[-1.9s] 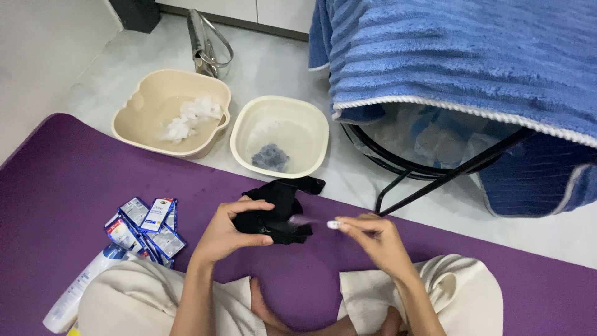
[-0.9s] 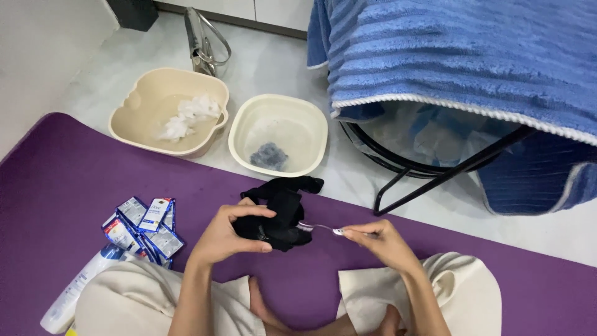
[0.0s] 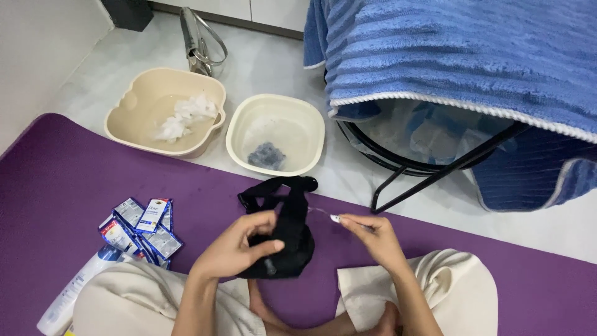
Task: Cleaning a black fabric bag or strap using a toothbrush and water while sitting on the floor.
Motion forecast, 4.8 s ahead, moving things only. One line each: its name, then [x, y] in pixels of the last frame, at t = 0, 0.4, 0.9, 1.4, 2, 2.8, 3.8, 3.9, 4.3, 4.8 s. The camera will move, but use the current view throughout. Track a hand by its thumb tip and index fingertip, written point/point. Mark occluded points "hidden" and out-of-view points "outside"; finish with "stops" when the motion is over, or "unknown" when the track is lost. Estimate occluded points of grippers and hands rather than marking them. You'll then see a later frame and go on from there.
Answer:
black fabric waist bag: [285, 241] [275, 236] [283, 225] [279, 221] [275, 223] [269, 213] [289, 208] [285, 211] [276, 215] [275, 214]
purple and white toothbrush: [335, 218] [335, 237] [303, 245] [310, 237] [318, 223] [316, 213] [333, 200] [336, 203] stops
left hand: [280, 249]/[279, 243] [243, 230]/[253, 221] [244, 220]/[255, 218] [240, 216]/[250, 214] [232, 209]/[237, 202] [241, 211]/[240, 186] [245, 204]/[233, 197] [238, 202]/[223, 201] [218, 212]/[216, 209] [239, 221]/[227, 215]
right hand: [344, 223]/[341, 215] [342, 241]/[336, 233] [314, 246]/[308, 238] [318, 240]/[314, 230] [328, 229]/[325, 218] [327, 217]/[326, 208] [341, 216]/[339, 204] [344, 218]/[341, 205] [339, 220]/[338, 215] [338, 218]/[337, 218]

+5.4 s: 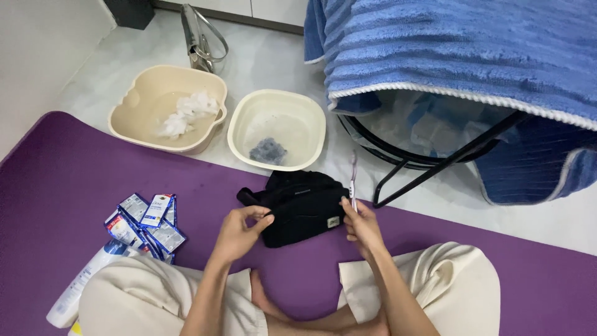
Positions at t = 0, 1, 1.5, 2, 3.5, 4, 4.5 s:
black fabric waist bag: [300, 212] [308, 214] [311, 217] [309, 218] [310, 196] stops
purple and white toothbrush: [353, 189] [332, 188] [315, 218] [331, 214] [311, 236] [300, 229] [314, 224]
left hand: [270, 220]/[269, 215] [287, 213]/[289, 216] [276, 213]/[286, 208] [275, 210]/[282, 205] [269, 202]/[278, 202] stops
right hand: [343, 200]/[340, 202] [337, 201]/[333, 197] [325, 223]/[324, 217] [339, 220]/[339, 213] [330, 258]/[321, 240] [319, 249]/[311, 233] [330, 243]/[324, 225]

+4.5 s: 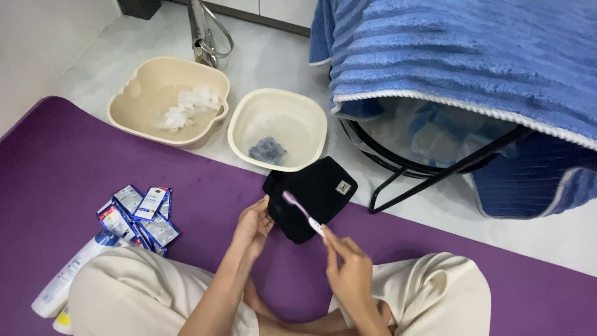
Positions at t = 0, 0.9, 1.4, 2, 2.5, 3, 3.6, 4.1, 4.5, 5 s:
black fabric waist bag: [311, 198] [289, 213] [279, 226] [264, 212] [281, 234] [289, 236] [285, 225] [287, 226] [286, 224] [292, 226]
purple and white toothbrush: [314, 224] [352, 218] [349, 214] [333, 206] [324, 188] [323, 183] [308, 143] [298, 156] [311, 164] [320, 181]
left hand: [267, 198]/[275, 197] [257, 194]/[249, 186] [324, 211]/[311, 215] [246, 175]/[242, 191] [263, 183]/[260, 197] [277, 194]/[279, 199] [249, 182]/[248, 195] [251, 183]/[251, 196] [251, 180]/[253, 192] [257, 185]/[259, 196]
right hand: [329, 244]/[325, 226] [356, 236]/[358, 224] [354, 233]/[353, 222] [336, 226]/[337, 209] [322, 203]/[317, 195] [327, 199]/[319, 192] [316, 149]/[312, 142] [307, 158]/[302, 153] [321, 173]/[315, 163] [329, 198]/[326, 185]

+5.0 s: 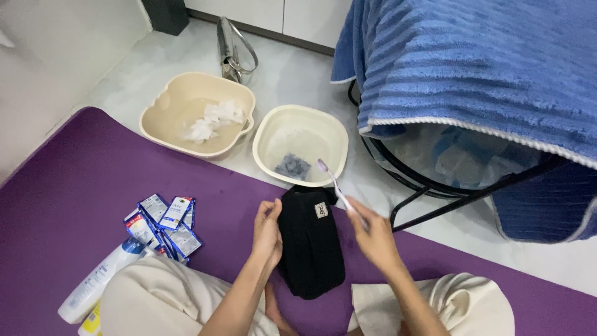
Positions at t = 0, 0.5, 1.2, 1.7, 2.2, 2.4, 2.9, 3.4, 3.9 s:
black fabric waist bag: [311, 241] [308, 243] [309, 243] [307, 243] [306, 243] [307, 244] [306, 245] [301, 246] [296, 242]
purple and white toothbrush: [342, 198] [333, 227] [333, 231] [316, 239] [315, 237] [330, 235] [321, 233] [319, 237] [321, 241]
left hand: [278, 198]/[279, 209] [278, 202]/[278, 215] [277, 204]/[280, 214] [277, 203]/[281, 211] [276, 203]/[279, 214] [276, 202]/[280, 213] [276, 203]/[278, 215] [270, 204]/[274, 213] [262, 200]/[267, 209]
right hand: [352, 216]/[348, 202] [343, 254]/[341, 232] [342, 254]/[340, 235] [328, 263]/[323, 241] [327, 262]/[322, 242] [340, 257]/[336, 236] [334, 257]/[328, 237] [332, 260]/[326, 240] [334, 266]/[329, 245]

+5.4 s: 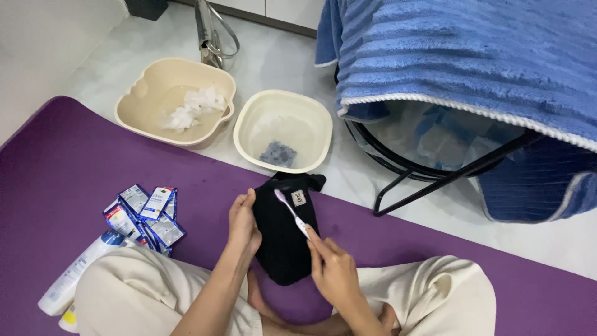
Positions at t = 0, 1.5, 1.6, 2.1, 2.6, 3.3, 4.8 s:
black fabric waist bag: [285, 231] [284, 232] [285, 232] [289, 229] [289, 229] [288, 230] [307, 223]
purple and white toothbrush: [300, 224] [314, 227] [316, 228] [316, 232] [311, 239] [310, 227] [347, 207]
left hand: [249, 191]/[254, 202] [245, 192]/[253, 198] [244, 192]/[252, 199] [274, 194]/[269, 187] [286, 217]/[263, 185] [280, 220]/[262, 187] [318, 236]/[317, 198]
right hand: [314, 248]/[307, 227] [326, 250]/[319, 226] [331, 252]/[324, 230] [325, 251]/[321, 232] [319, 258]/[314, 238] [322, 249]/[317, 226] [348, 224]/[348, 211]

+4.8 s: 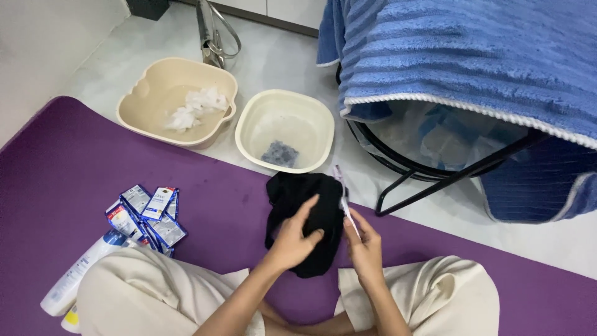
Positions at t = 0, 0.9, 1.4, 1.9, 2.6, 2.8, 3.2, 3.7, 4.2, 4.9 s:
black fabric waist bag: [306, 222] [288, 208] [273, 205] [266, 202] [267, 203] [264, 204] [273, 205] stops
purple and white toothbrush: [346, 205] [351, 214] [343, 216] [320, 221] [339, 215] [316, 223] [337, 215] [332, 212] [327, 218] [341, 213]
left hand: [317, 235]/[316, 196] [283, 229]/[299, 208] [307, 212]/[310, 203] [290, 198]/[296, 192] [289, 199]/[296, 191] [286, 198]/[293, 190] [299, 212]/[304, 198] [284, 190]/[292, 199] [277, 191]/[289, 207] [262, 190]/[277, 202]
right hand: [347, 223]/[347, 209] [357, 230]/[355, 219] [343, 234]/[343, 213] [327, 238]/[326, 221] [346, 232]/[344, 216] [325, 240]/[320, 222] [341, 230]/[343, 216] [335, 229]/[335, 212] [333, 231]/[331, 216] [344, 226]/[343, 210]

